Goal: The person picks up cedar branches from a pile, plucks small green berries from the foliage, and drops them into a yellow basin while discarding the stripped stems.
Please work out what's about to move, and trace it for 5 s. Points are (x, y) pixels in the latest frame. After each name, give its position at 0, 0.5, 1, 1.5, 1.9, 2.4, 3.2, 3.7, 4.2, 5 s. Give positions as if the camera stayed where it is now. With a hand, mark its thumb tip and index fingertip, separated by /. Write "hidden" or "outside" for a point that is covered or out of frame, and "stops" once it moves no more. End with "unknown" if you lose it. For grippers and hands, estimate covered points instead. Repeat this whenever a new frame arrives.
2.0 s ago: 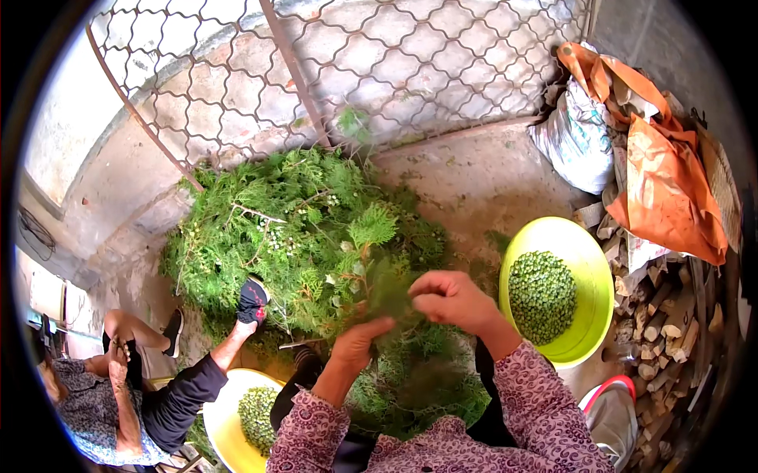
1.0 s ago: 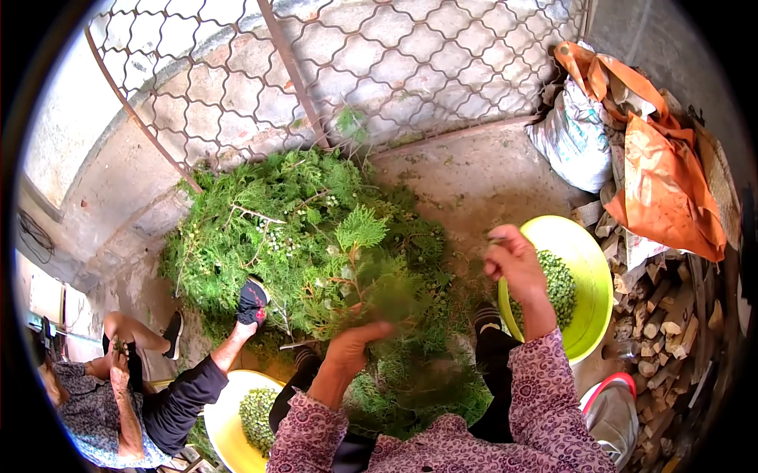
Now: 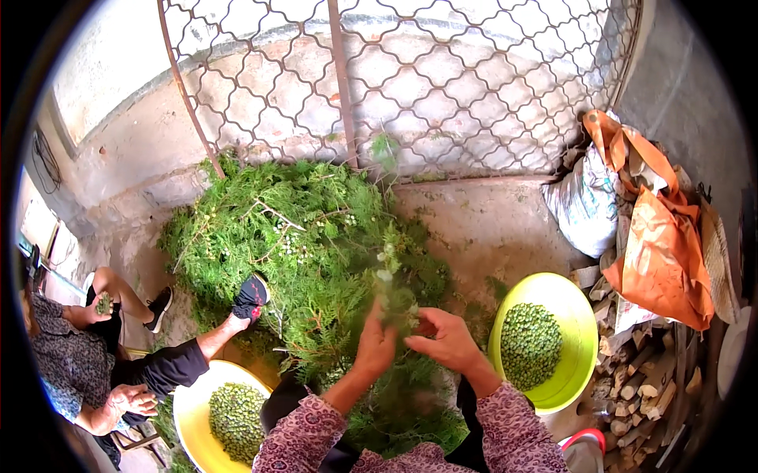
leafy cedar sprig with berries: (385, 305) (390, 304) (394, 313) (389, 313) (395, 314) (398, 316) (387, 330) (385, 327) (392, 324) (393, 327)
left hand: (396, 323)/(385, 293) (413, 335)/(394, 296) (395, 331)/(395, 317) (397, 323)/(401, 309) (407, 328)/(405, 305) (402, 332)/(407, 313) (397, 332)/(402, 324) stops
right hand: (413, 338)/(413, 313) (406, 325)/(407, 305) (418, 322)/(413, 316) (423, 330)/(414, 319) (426, 333)/(420, 318) (420, 334)/(414, 325) (445, 313)/(445, 306) (421, 323)/(429, 324) (458, 304)/(453, 298) (472, 291)/(473, 288)

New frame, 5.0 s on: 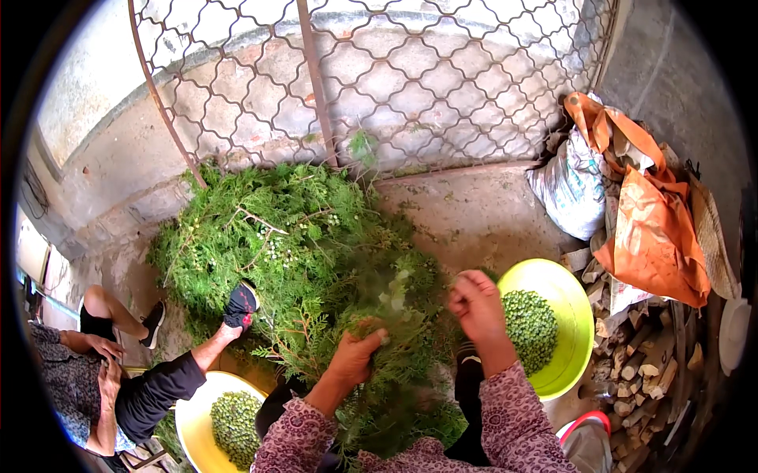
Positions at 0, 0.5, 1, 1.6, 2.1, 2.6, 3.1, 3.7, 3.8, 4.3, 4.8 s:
leafy cedar sprig with berries: (379, 326) (381, 328) (378, 322) (377, 319) (367, 322) (372, 322) (366, 333) (364, 328) (367, 324) (365, 327) (357, 328)
left hand: (383, 331)/(383, 320) (383, 334)/(382, 322) (394, 326)/(398, 316) (403, 321)/(404, 312) (396, 322)/(394, 312) (398, 324)/(397, 318) (400, 337)/(394, 332) (397, 336)/(393, 332) (394, 333)/(390, 329) (384, 329)/(385, 324) (382, 333)/(381, 324)
right hand: (456, 284)/(457, 281) (421, 308)/(414, 317) (425, 301)/(422, 302) (432, 295)/(432, 288) (423, 316)/(422, 315) (416, 327)/(414, 319) (407, 330)/(404, 317) (417, 334)/(409, 337) (437, 319)/(425, 319) (432, 300)/(427, 300) (398, 332)/(397, 329)

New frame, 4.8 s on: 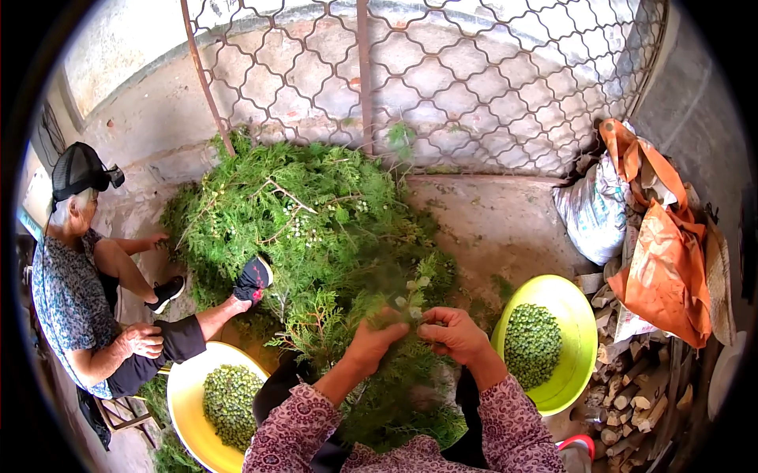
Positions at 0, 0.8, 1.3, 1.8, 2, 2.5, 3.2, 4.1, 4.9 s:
leafy cedar sprig with berries: (379, 317) (388, 318) (388, 319) (393, 319) (396, 320) (379, 322) (392, 325) (389, 334) (388, 327)
left hand: (403, 326)/(404, 317) (410, 331)/(412, 319) (408, 329)/(412, 323) (413, 335)/(417, 326) (414, 334)/(421, 328) (405, 332)/(406, 330) (418, 334)/(419, 332) (405, 359)/(421, 340) (408, 347)/(422, 330)
right hand: (421, 327)/(420, 323) (427, 326)/(429, 320) (447, 332)/(439, 332) (432, 316)/(429, 314) (429, 319)/(426, 313) (542, 290)/(548, 277) (454, 314)/(475, 327) (443, 333)/(450, 322) (495, 298)/(493, 293)

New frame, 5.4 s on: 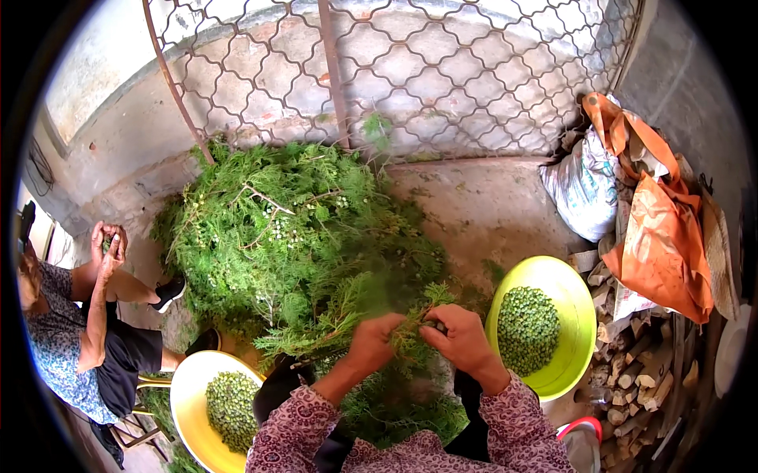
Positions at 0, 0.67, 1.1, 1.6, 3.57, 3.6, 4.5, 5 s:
leafy cedar sprig with berries: (373, 319) (373, 314) (366, 311) (342, 281) hidden hidden hidden hidden
left hand: (407, 344)/(411, 322) (397, 316)/(397, 315) (384, 316)/(387, 313) (325, 273)/(337, 275) (184, 416)/(174, 407) (188, 400)/(179, 388) (275, 302)/(262, 276) (288, 311)/(275, 281)
right hand: (426, 328)/(429, 317) (436, 328)/(434, 317) (418, 338)/(421, 338) (544, 290)/(554, 275) (494, 315)/(499, 307) (491, 316)/(496, 308) (380, 393)/(382, 381) (387, 352)/(388, 341)

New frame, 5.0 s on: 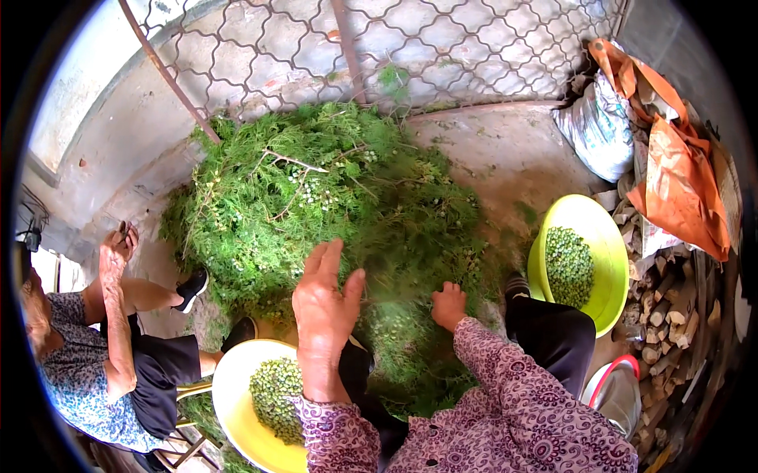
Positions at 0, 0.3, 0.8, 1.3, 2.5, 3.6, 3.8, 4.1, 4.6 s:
long woody cedar branch: (409, 310) (409, 310) (451, 246) (452, 246) (432, 203) (424, 218) (406, 226) (421, 224) (424, 223)
left hand: (354, 273)/(334, 242) (351, 269)/(333, 240) (353, 263)/(334, 237) (398, 268)/(338, 206) (396, 225)/(418, 223) (410, 236)/(420, 245) (383, 230)/(396, 236) (381, 228)/(393, 234) (390, 228)/(402, 233)
right hand: (438, 306)/(437, 295) (444, 307)/(446, 304) (480, 280)/(482, 282) (515, 293)/(516, 288) (476, 225)/(470, 234) (488, 217)/(485, 209) (483, 247)/(481, 236) (465, 247)/(459, 236) (461, 276)/(452, 269)

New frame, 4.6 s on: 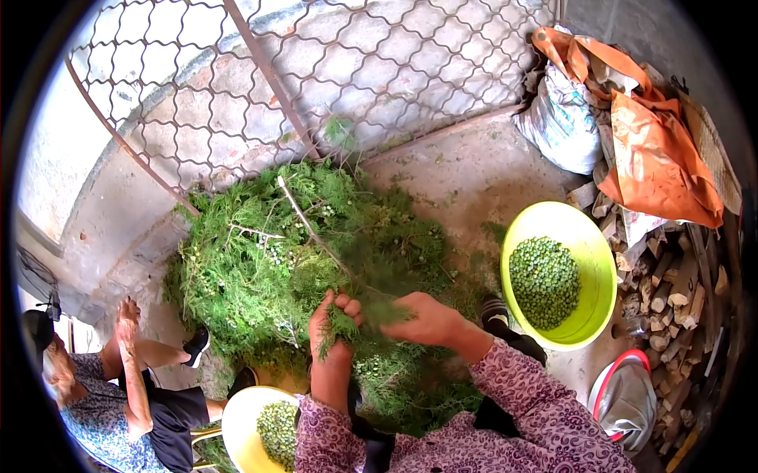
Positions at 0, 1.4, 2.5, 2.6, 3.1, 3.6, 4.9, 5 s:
long woody cedar branch: (353, 279) (354, 266) (373, 276) (384, 274) (400, 271) (423, 252) (343, 271) (347, 270)
left hand: (323, 289)/(334, 292) (337, 289)/(349, 297) (328, 321)/(335, 346) (332, 331)/(338, 352) (314, 310)/(337, 292) (372, 305)/(356, 288) (336, 290)/(345, 287) (339, 290)/(350, 287)
right hand: (385, 326)/(381, 319) (386, 330)/(373, 311) (435, 283)/(436, 254) (414, 290)/(411, 265) (423, 290)/(417, 290) (418, 268)/(413, 270) (409, 302)/(401, 293) (410, 303)/(402, 294)

